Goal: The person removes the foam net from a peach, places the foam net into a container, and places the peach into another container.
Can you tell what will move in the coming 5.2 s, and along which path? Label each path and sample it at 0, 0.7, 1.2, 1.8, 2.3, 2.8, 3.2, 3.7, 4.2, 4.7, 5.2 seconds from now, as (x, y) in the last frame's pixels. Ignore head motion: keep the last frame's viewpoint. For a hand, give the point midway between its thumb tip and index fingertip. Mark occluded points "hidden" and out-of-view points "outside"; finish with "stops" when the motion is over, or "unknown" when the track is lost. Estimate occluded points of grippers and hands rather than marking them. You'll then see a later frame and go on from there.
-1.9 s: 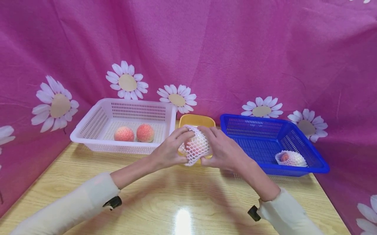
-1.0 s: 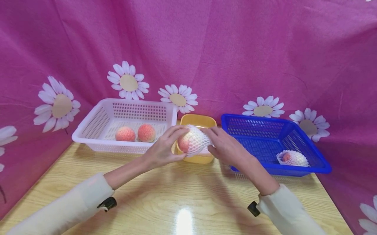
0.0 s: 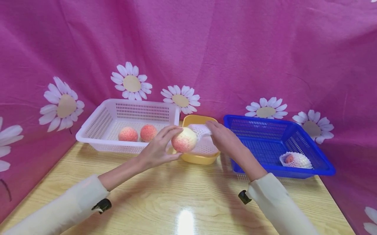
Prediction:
pink and yellow peach: (184, 140) (177, 138) (173, 136) (167, 132) (164, 129) (161, 128) (158, 126) (152, 124) (147, 123) (144, 122) (142, 122)
white foam net: (201, 132) (197, 130) (194, 136) (192, 142) (191, 143) (191, 143) (191, 143) (192, 143) (191, 143) (202, 143) (202, 143)
left hand: (185, 142) (178, 139) (174, 137) (169, 134) (165, 131) (163, 130) (160, 128) (155, 126) (150, 124) (147, 123) (146, 124)
right hand: (210, 127) (208, 127) (205, 133) (201, 141) (196, 140) (197, 142) (198, 143) (200, 138) (196, 131) (185, 132) (172, 139)

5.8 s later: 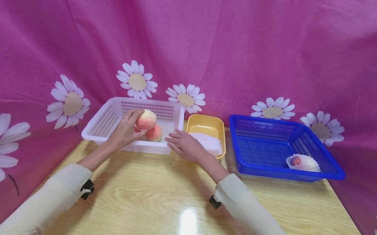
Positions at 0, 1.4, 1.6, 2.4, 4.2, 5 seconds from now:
pink and yellow peach: (145, 120) (128, 116) (124, 117) (120, 121) (116, 132) (115, 132)
left hand: (149, 122) (132, 117) (128, 118) (125, 121) (121, 132) unknown

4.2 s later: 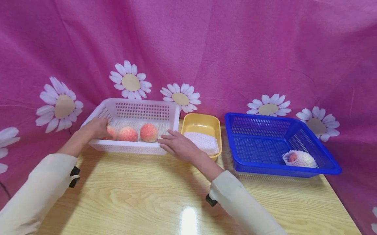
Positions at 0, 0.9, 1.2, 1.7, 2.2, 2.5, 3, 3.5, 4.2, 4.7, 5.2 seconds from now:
right hand: (163, 143) (163, 143) (163, 143) (163, 141) (172, 135) (176, 134) (184, 132) (195, 132) (211, 131) (220, 132) (228, 133)

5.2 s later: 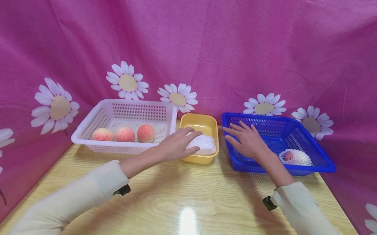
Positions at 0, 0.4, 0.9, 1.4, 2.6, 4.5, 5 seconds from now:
left hand: (202, 140) (211, 142) (221, 144) (231, 148) (246, 156) (245, 160) (245, 160)

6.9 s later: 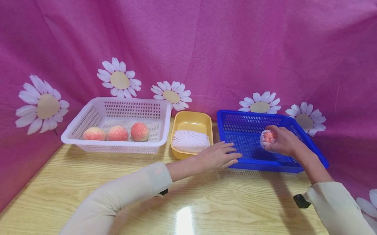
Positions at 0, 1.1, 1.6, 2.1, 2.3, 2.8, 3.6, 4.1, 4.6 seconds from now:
peach wrapped in white foam net: (270, 139) (255, 132) (242, 130) (226, 129) (222, 130) (211, 135) (202, 148) (199, 157) (196, 166)
left hand: (239, 157) (229, 146) (220, 142) (210, 140) (206, 140) (197, 140) (192, 151) (190, 158) (188, 165)
right hand: (263, 137) (250, 131) (237, 129) (224, 128) (218, 129) (208, 133) (199, 147) (197, 156) (194, 165)

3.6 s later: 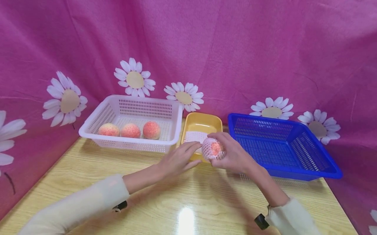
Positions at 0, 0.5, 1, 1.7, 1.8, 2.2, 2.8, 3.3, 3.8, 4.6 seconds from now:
peach wrapped in white foam net: (213, 149) (210, 158) (206, 167) (205, 172) (204, 173) (202, 173) (203, 173) (205, 172) stops
left hand: (203, 152) (201, 159) (198, 166) (196, 169) (196, 169) (194, 169) (192, 168) (190, 168) (187, 165) (175, 163)
right hand: (211, 148) (208, 156) (204, 165) (203, 169) (202, 170) (199, 169) (199, 168) (202, 168) (212, 169) (223, 172)

